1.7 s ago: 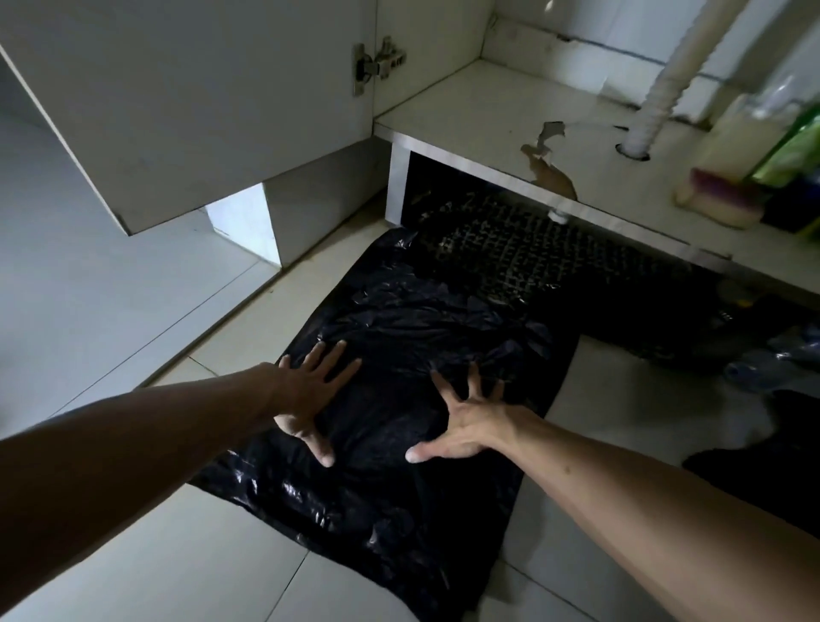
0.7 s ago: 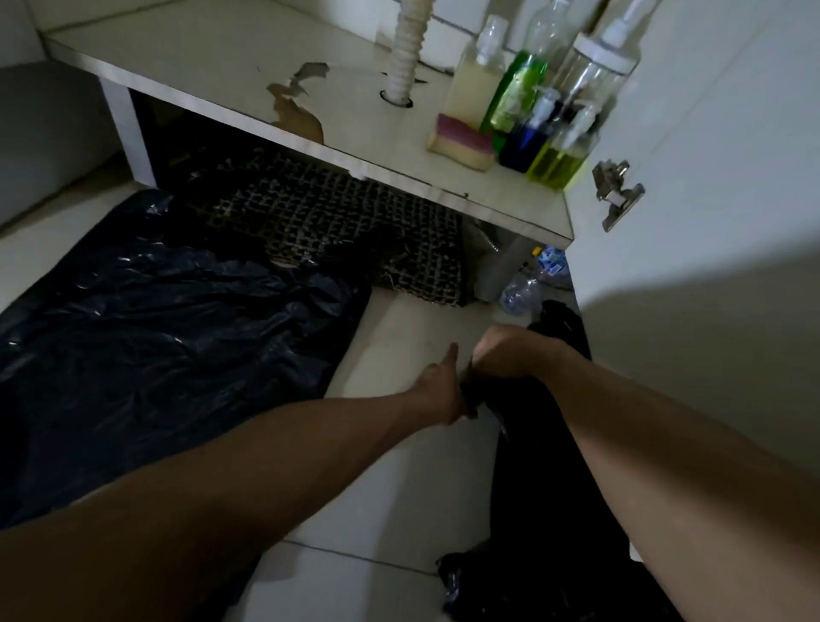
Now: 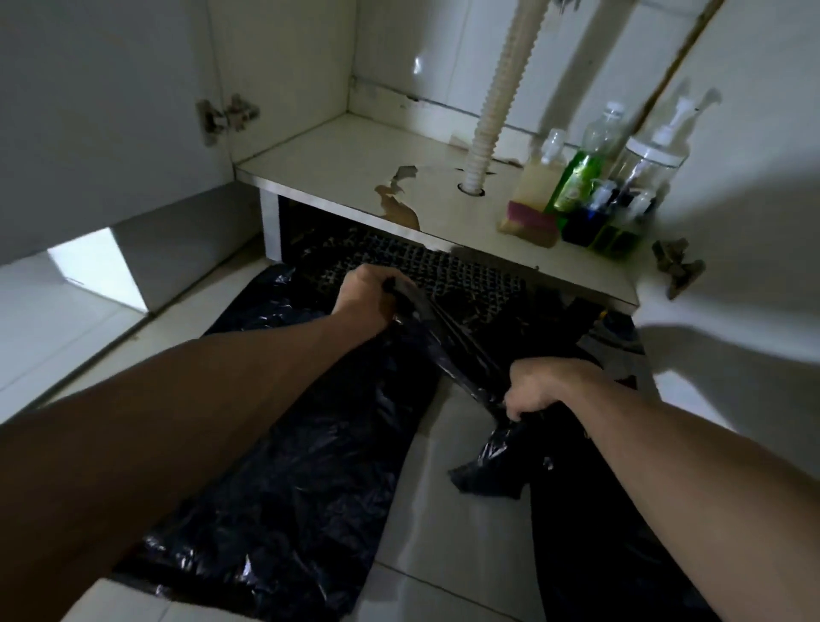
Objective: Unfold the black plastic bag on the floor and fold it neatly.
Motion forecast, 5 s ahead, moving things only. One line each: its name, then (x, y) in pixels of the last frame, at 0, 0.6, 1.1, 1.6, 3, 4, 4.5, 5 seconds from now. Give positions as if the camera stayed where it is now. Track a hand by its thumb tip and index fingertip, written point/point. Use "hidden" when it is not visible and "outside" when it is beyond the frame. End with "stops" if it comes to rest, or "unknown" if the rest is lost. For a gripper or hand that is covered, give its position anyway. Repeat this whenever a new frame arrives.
black plastic bag: (480, 378) (310, 279) (196, 207) (255, 256) (269, 454) (272, 440) (278, 440) (280, 445)
left hand: (388, 302)/(401, 298) (278, 191)/(289, 147) (207, 85)/(243, 65) (159, 169)/(176, 150) (192, 515)/(192, 473) (254, 551)/(204, 441) (248, 512)/(174, 423) (229, 531)/(154, 438)
right hand: (517, 418)/(527, 409) (412, 230)/(412, 227) (317, 151)/(314, 109) (366, 155)/(371, 156) (315, 380)/(323, 382) (269, 462)/(264, 416) (319, 389)/(326, 358) (283, 376)/(289, 344)

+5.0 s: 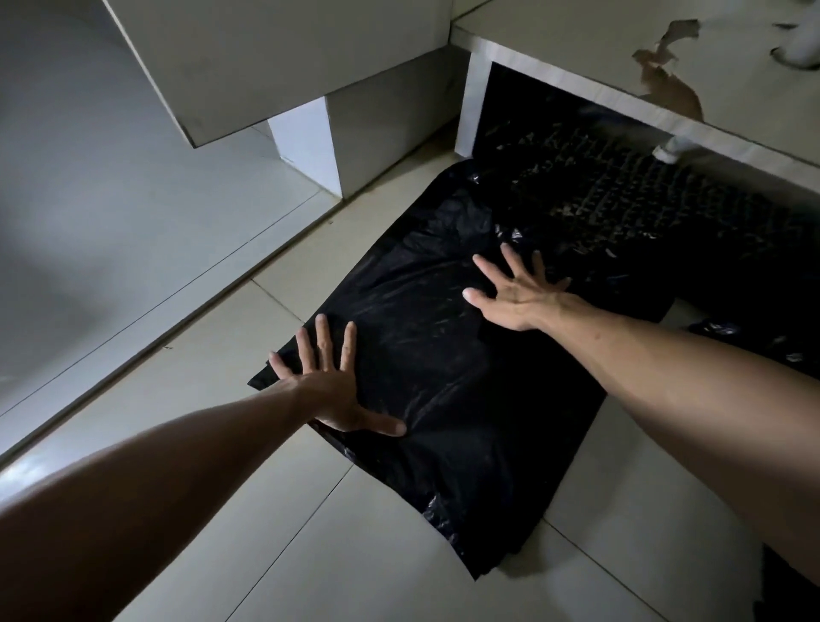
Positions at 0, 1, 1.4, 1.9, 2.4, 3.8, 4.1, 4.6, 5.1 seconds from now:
black plastic bag: (448, 359) (430, 378) stops
black plastic bag: (756, 340) outside (796, 337) (560, 201) (576, 229) (483, 263) (432, 332) (388, 281) (541, 184)
left hand: (407, 431)/(349, 323) (765, 402)/(735, 388) outside/(721, 246) (435, 97)/(454, 111) (441, 31)/(465, 108) (448, 122)/(477, 79) (414, 198)/(428, 178) (465, 89)/(532, 141) (470, 123)/(407, 153)
right hand: (467, 291)/(476, 257) outside outside/(790, 261) (716, 219)/(696, 223) (574, 169)/(543, 204) (631, 292)/(627, 301) (596, 360)/(556, 356) (534, 313)/(521, 178) (598, 221)/(588, 238)

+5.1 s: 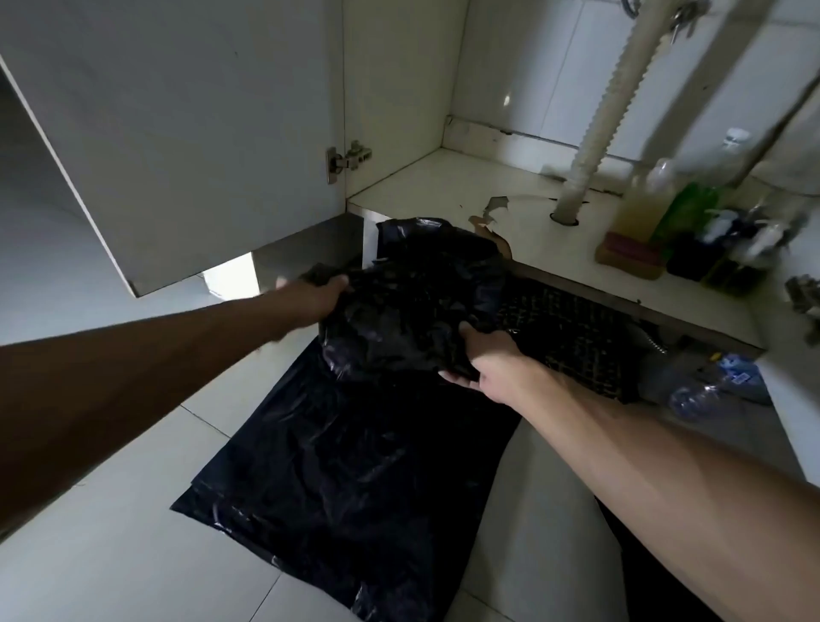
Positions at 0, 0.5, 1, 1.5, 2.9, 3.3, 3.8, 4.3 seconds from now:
black plastic bag: (410, 308) (384, 331) (390, 385) (382, 429) (384, 440) (368, 441) (370, 405) (370, 405)
black plastic bag: (653, 583) (653, 583) (653, 583) (653, 583) (653, 583) (653, 583) (653, 583) outside
left hand: (355, 274)/(316, 291) (295, 329)/(263, 329) (301, 408)/(265, 403) (359, 598)/(410, 500) (349, 535)/(298, 435) (334, 510)/(264, 430) (601, 571)/(544, 550) (637, 533)/(643, 514)
right hand: (454, 328)/(449, 340) (469, 382)/(460, 391) (463, 480)/(475, 476) (510, 362)/(522, 371) (325, 360)/(324, 334) (389, 408)/(388, 379) (640, 498)/(627, 468) (672, 491)/(672, 497)

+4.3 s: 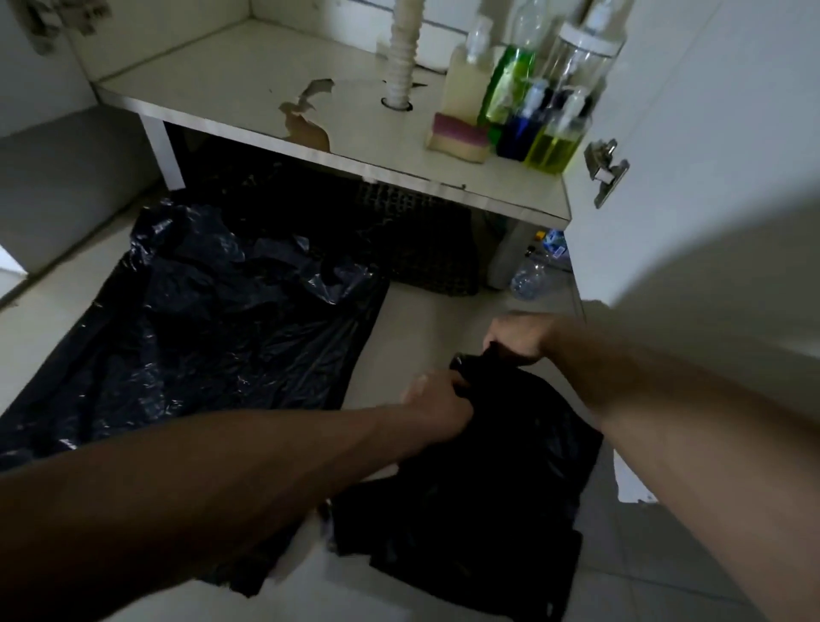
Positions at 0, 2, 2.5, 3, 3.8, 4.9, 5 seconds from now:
black plastic bag: (487, 481) (117, 348) (120, 359) (152, 354) (154, 372) (167, 371) (152, 370)
right hand: (500, 360)/(500, 366) (219, 496)/(260, 511) (217, 453)/(267, 470) (159, 465)/(229, 379) (235, 304)/(262, 275) (167, 464)/(174, 417) (174, 467)/(171, 417)

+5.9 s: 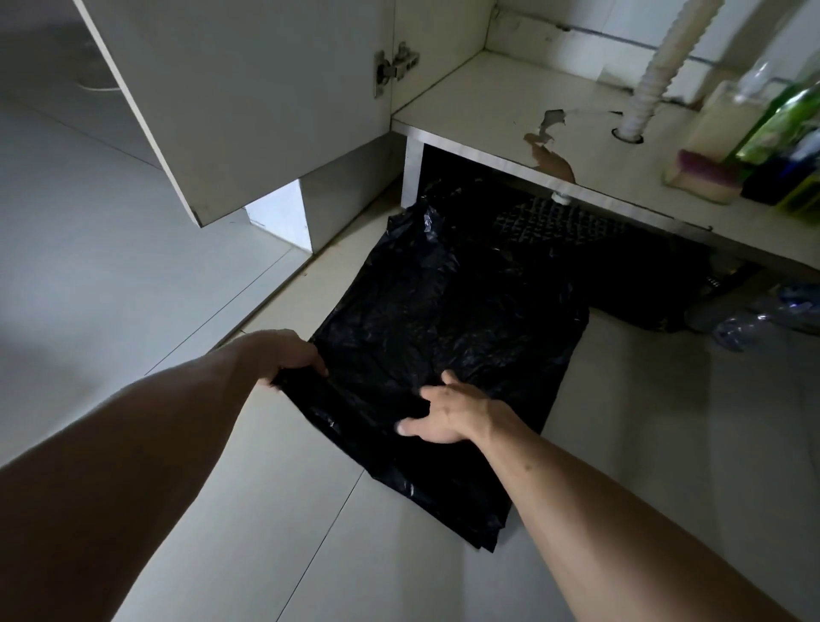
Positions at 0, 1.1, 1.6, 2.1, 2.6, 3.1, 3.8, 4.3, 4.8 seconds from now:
black plastic bag: (436, 359) (460, 407) (424, 354) (436, 354) (436, 370) (445, 364) (386, 355) (377, 330) (380, 349)
left hand: (325, 382)/(316, 377) (313, 365)/(312, 364) (341, 338)/(319, 369) (405, 321)/(394, 282) (400, 341)/(378, 312) (433, 368)/(427, 321) (351, 249)/(375, 294) (367, 261)/(348, 229) (381, 310)/(376, 290)
right hand: (399, 428)/(423, 384) (464, 364)/(457, 370) (449, 277)/(455, 258) (468, 328)/(497, 303) (472, 357)/(499, 336) (512, 370)/(577, 372) (369, 267)/(390, 275) (330, 421)/(325, 370) (339, 433)/(330, 388)

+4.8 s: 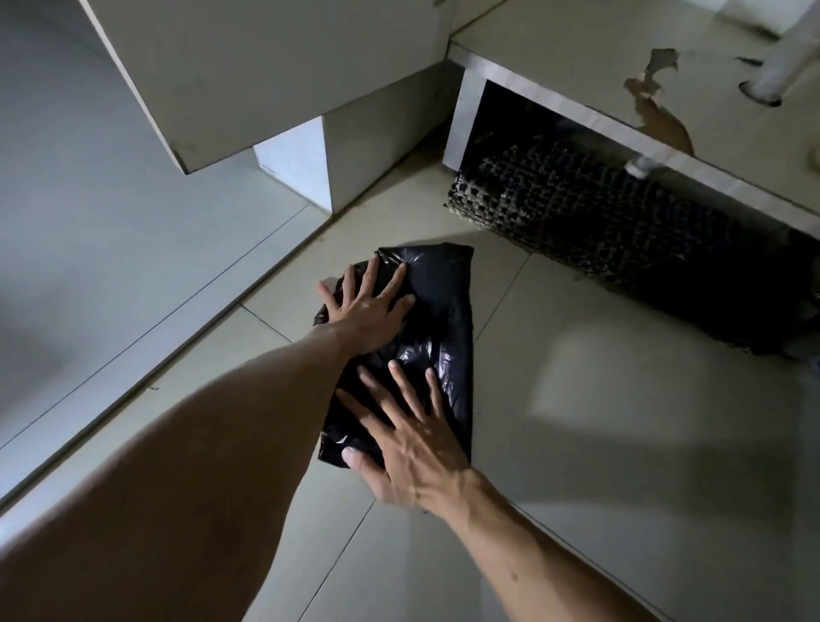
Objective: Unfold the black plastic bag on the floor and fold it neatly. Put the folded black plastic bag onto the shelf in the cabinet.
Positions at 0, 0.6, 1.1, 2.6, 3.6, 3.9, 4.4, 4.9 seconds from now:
black plastic bag: (407, 349) (401, 362) (393, 385) (643, 19) (648, 34) (636, 34) stops
left hand: (411, 295)/(406, 268) (332, 367)/(305, 393) (323, 372)/(302, 382) outside outside outside unknown
right hand: (350, 450)/(343, 390) (397, 306)/(424, 263) (465, 359)/(465, 367) outside/(766, 9) outside outside unknown

